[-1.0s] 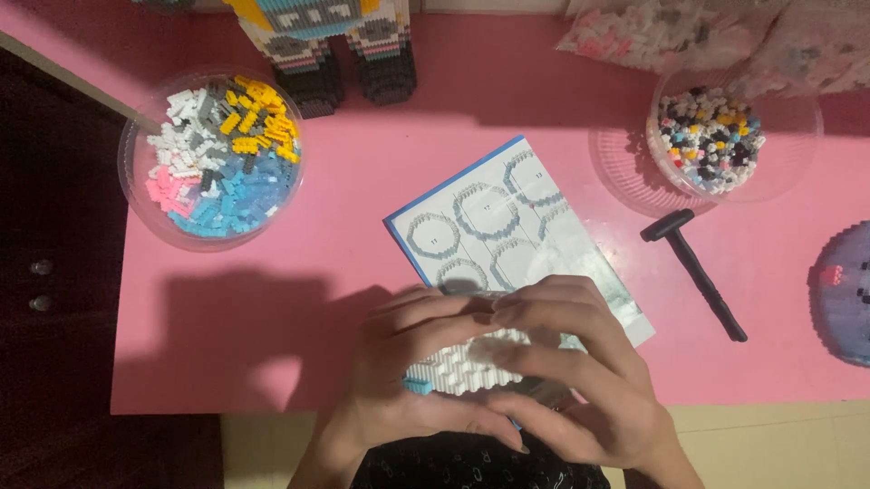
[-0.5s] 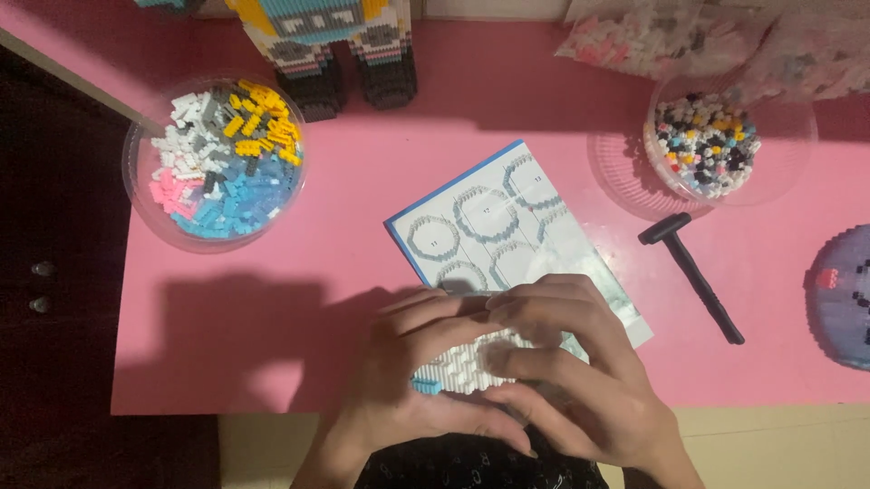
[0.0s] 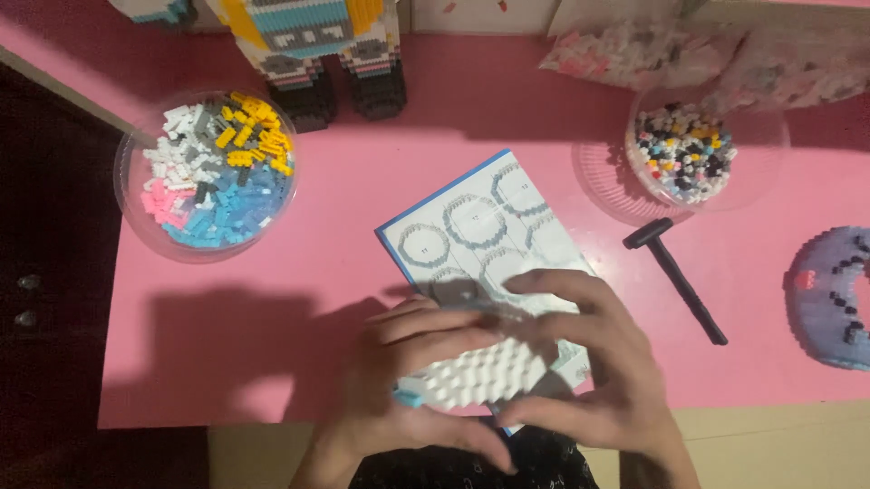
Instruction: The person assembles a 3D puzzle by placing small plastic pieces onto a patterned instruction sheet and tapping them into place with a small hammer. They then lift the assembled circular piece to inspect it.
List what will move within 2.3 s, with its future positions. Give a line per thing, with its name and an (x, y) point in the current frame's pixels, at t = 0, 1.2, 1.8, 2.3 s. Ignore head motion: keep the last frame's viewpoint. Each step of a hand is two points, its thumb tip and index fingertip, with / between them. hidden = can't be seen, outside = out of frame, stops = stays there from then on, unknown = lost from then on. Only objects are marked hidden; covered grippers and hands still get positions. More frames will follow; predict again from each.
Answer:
white and blue round block assembly: (478, 367) (459, 395) (459, 377) (447, 371)
left hand: (506, 461)/(493, 331) (429, 465)/(440, 372) (407, 432)/(424, 349) (388, 420)/(409, 340)
right hand: (501, 425)/(525, 328) (524, 450)/(542, 401) (512, 438)/(549, 366) (510, 417)/(539, 386)

